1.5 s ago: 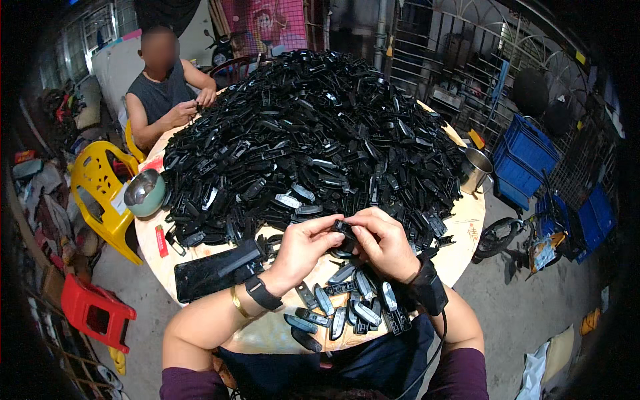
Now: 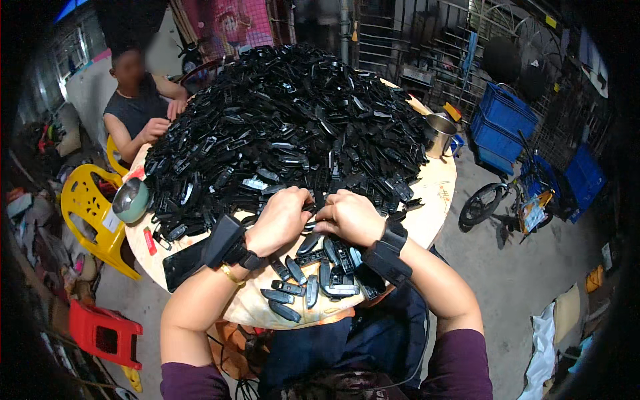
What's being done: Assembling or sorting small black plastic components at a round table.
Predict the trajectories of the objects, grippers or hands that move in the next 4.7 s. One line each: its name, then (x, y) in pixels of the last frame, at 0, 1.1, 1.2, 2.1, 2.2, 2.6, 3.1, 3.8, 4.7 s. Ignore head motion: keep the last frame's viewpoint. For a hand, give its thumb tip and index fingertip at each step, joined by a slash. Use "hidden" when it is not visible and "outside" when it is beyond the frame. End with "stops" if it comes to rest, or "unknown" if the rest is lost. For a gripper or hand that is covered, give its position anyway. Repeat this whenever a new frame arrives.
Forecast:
black plastic clip: (314, 208) (344, 216) (347, 215) (342, 219) (341, 221) (347, 220) hidden hidden hidden
small batch of assembled black clips: (322, 277) (322, 277) (322, 277) (322, 277) (322, 277) (322, 277) (328, 277) (378, 286) hidden
left hand: (307, 213)/(308, 202) (340, 229)/(344, 205) (341, 230)/(347, 207) (328, 219)/(338, 204) (329, 221)/(340, 205) (320, 211)/(328, 183) (313, 318)/(297, 249) (372, 325)/(394, 260) (333, 244)/(335, 229)
right hand: (321, 229)/(323, 219) (354, 221)/(353, 201) (351, 223)/(349, 201) (335, 237)/(338, 221) (336, 237)/(339, 221) (345, 234)/(342, 221) (331, 265)/(322, 253) (393, 275)/(390, 266) (384, 291)/(383, 287)

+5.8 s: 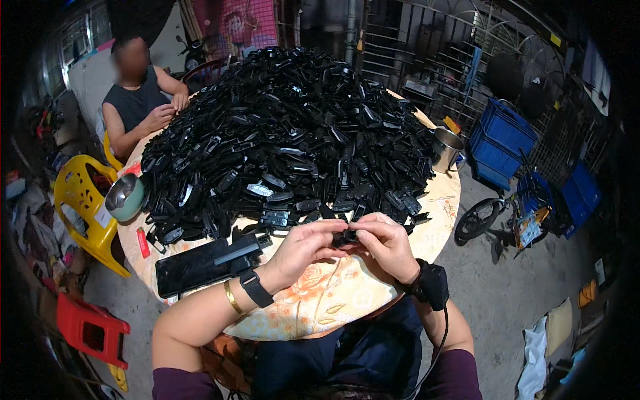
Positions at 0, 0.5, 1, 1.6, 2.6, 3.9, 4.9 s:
black plastic clip: (345, 238) (345, 237) (349, 239) (340, 282) (360, 295) stops
black plastic clip: hidden hidden hidden hidden (339, 220) (339, 237) (341, 287)
left hand: (333, 229)/(344, 222) (339, 244)/(345, 223) (334, 237)/(346, 222) (346, 262)/(347, 253) (332, 227)/(338, 208) (342, 245)/(345, 230) (355, 259)/(359, 238)
right hand: (360, 235)/(352, 226) (354, 238)/(352, 231) (343, 252)/(344, 234) (365, 226)/(355, 206) (345, 229)/(344, 211) (365, 239)/(370, 215) (367, 202)/(363, 192)

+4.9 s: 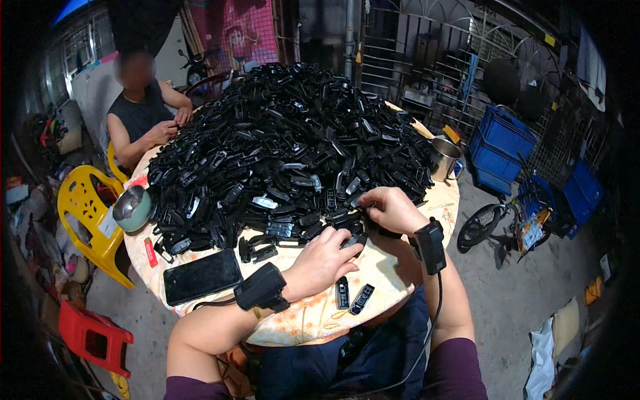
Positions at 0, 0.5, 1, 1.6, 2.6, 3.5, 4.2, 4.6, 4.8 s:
black plastic clip: hidden (340, 218) (333, 224) (334, 224) (325, 283) (315, 288) stops
black plastic clip: hidden hidden hidden hidden hidden (324, 226) (316, 214) stops
left hand: (357, 267)/(360, 246) (332, 246)/(335, 223) (327, 230)/(330, 212) (328, 229)/(331, 213) (346, 271)/(338, 267) (319, 220)/(325, 210) (314, 218)/(307, 199) (313, 216)/(311, 197) (315, 215)/(315, 195)
right hand: (367, 212)/(363, 203) (355, 223)/(358, 213) (343, 223)/(339, 209) (341, 226)/(340, 217) (370, 195)/(365, 195) (352, 199)/(353, 194) (325, 223)/(327, 208) (324, 223)/(330, 210) (320, 230)/(329, 214)

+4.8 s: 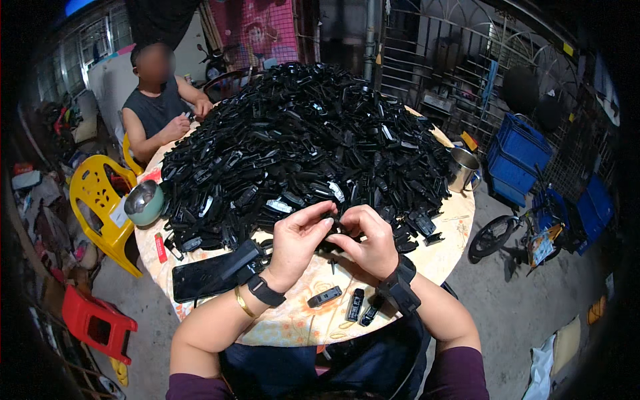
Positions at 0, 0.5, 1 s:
black plastic clip: (334, 223) (339, 230) (349, 239)
left hand: (329, 223)/(331, 202) (331, 231)/(339, 215) (350, 254)/(351, 238)
right hand: (334, 237)/(343, 222) (333, 243)/(338, 229) (372, 213)/(359, 197)

